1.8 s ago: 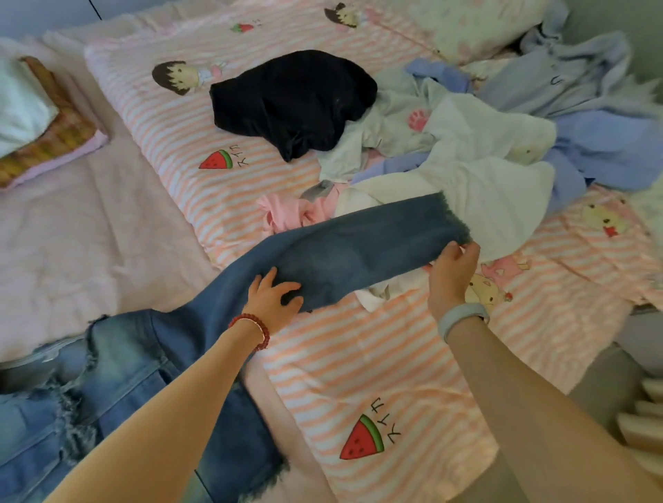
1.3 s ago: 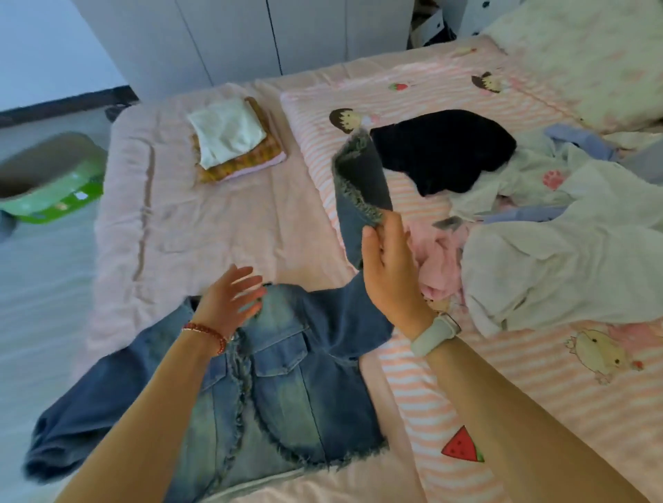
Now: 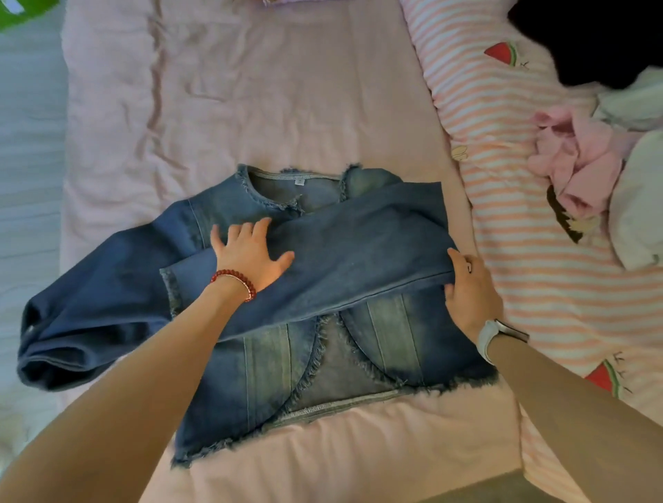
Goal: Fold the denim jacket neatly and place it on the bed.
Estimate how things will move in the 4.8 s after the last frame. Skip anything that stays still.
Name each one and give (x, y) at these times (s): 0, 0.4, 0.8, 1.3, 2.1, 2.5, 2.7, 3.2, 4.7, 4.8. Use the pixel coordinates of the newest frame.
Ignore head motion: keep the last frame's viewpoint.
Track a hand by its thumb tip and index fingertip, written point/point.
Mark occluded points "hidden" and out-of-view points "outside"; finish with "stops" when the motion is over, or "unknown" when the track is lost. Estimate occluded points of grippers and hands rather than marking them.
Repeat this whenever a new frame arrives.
blue denim jacket: (306, 290) (306, 285) (317, 291) (310, 287) (311, 287) (310, 287) (312, 286) (302, 277) (238, 299) (246, 297)
left hand: (286, 249)/(266, 220) (218, 268)/(214, 289) (340, 246)/(323, 238) (269, 287)/(242, 274) (148, 355)/(133, 350) (185, 333)/(188, 318) (248, 378)/(234, 333) (257, 345)/(236, 312) (4, 338)/outside outside
right hand: (449, 283)/(453, 249) (457, 293)/(445, 281) (464, 313)/(437, 279) (367, 330)/(360, 296) (267, 356)/(261, 329) (260, 340)/(266, 337) (281, 312)/(275, 307) (303, 312)/(283, 289) (176, 332)/(147, 301) (176, 334)/(155, 302)

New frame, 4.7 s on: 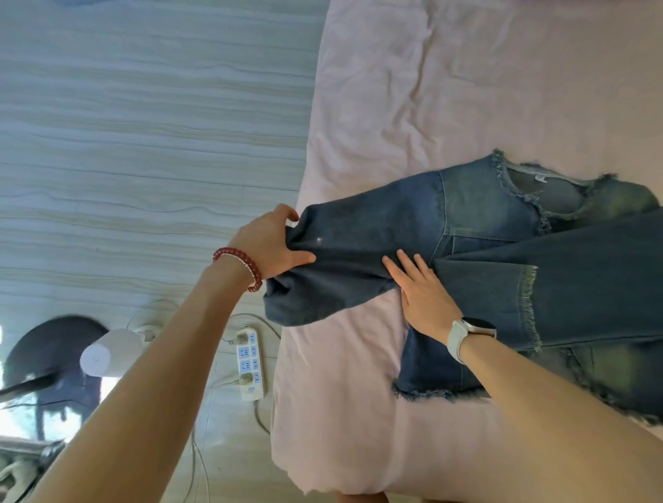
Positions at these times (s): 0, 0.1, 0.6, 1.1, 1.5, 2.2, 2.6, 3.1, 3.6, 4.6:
blue denim jacket: (513, 275) (513, 274) (512, 280) (511, 280) (529, 284) (538, 294) (543, 291) (550, 278) (597, 287) (549, 280)
left hand: (308, 250)/(293, 222) (282, 263)/(268, 256) (244, 232)/(249, 247) (238, 268)/(229, 288) (369, 237)/(388, 267) (350, 270)/(344, 258) (518, 293)/(516, 255) (600, 320)/(600, 274) (645, 330)/(644, 290) (601, 325)/(596, 299)
right hand: (405, 286)/(387, 252) (404, 287)/(389, 255) (365, 298)/(365, 252) (355, 307)/(344, 285) (386, 308)/(386, 302) (457, 284)/(452, 288) outside outside outside (660, 317)/(654, 319)

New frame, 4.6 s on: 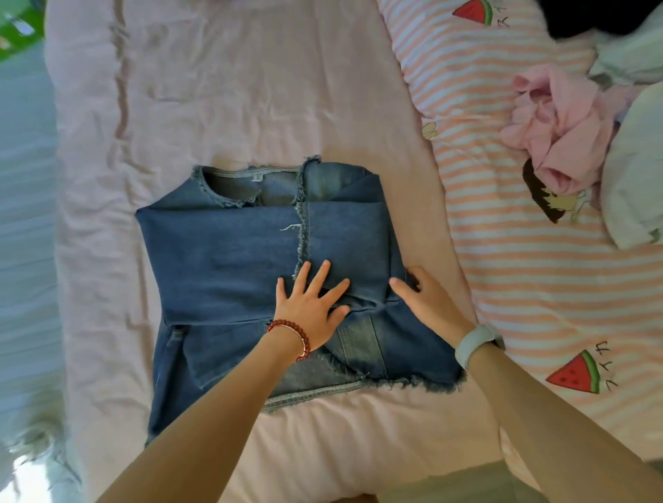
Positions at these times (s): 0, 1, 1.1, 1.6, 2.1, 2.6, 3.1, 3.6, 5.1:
blue denim jacket: (285, 275) (273, 284) (246, 293) (223, 304) (215, 302) (213, 299) (227, 292) (224, 295) (223, 394)
left hand: (345, 302)/(346, 275) (266, 272)/(277, 266) (216, 271)/(230, 269) (192, 308)/(197, 314) (162, 308)/(165, 314) (160, 345)/(140, 331) (233, 308)/(214, 269) (241, 311)/(219, 268) (240, 425)/(204, 359)
right hand: (388, 278)/(393, 278) (334, 247)/(330, 212) (275, 257)/(269, 211) (255, 343)/(246, 325) (245, 349)/(240, 311) (239, 351)/(234, 321) (239, 244)/(232, 219) (199, 193)/(217, 157) (248, 413)/(239, 383)

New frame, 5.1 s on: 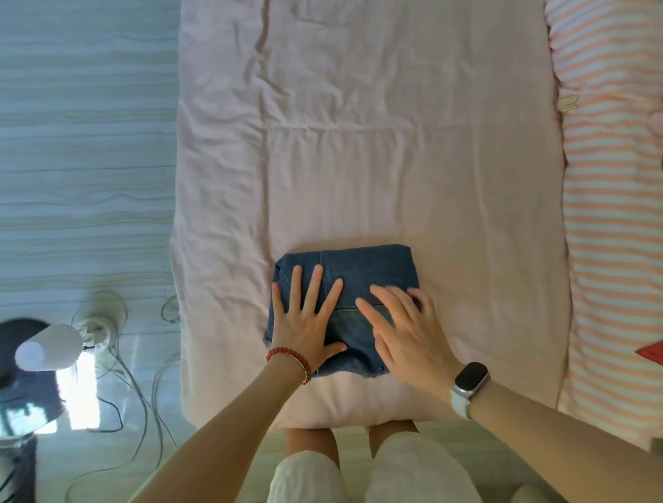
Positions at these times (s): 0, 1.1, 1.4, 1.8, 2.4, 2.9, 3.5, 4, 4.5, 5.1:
blue denim jacket: (347, 309) (347, 310) (351, 312) (242, 385) outside outside outside outside outside outside
left hand: (347, 339)/(336, 275) (320, 289)/(276, 274) (317, 289)/(290, 284) (173, 368)/(153, 360) outside outside outside outside outside outside
right hand: (376, 327)/(365, 302) (376, 289)/(398, 254) (376, 282)/(391, 267) (292, 349)/(307, 314) outside outside outside outside outside outside

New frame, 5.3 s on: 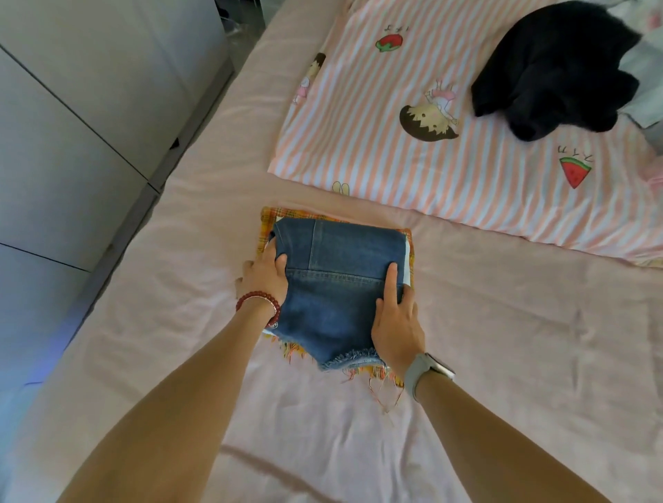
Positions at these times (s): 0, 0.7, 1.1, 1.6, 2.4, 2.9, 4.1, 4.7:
blue denim jacket: (338, 288) (340, 281) (327, 258) stops
left hand: (277, 251)/(272, 236) (292, 268)/(288, 232) (326, 375)/(306, 284) unknown
right hand: (381, 296)/(395, 262) (378, 297)/(396, 256) (594, 460)/(578, 382) unknown

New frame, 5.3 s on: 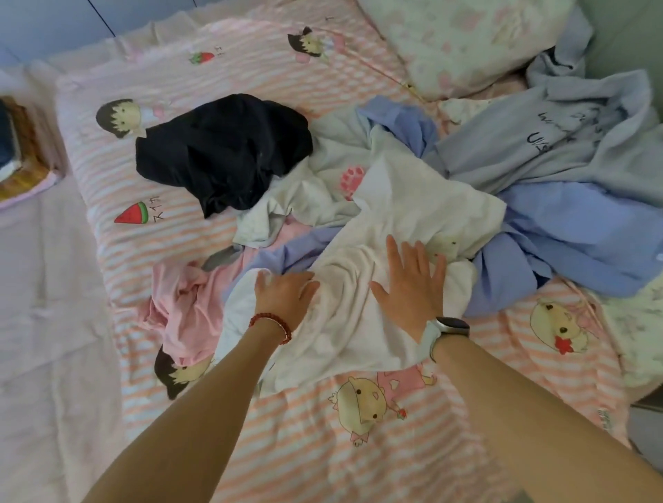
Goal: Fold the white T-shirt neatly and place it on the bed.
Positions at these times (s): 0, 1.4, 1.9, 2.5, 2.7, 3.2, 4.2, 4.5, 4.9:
white T-shirt: (363, 270) outside outside outside outside outside hidden hidden hidden
left hand: (314, 279)/(310, 269) outside outside outside outside unknown
right hand: (373, 277)/(392, 235) outside outside outside outside unknown

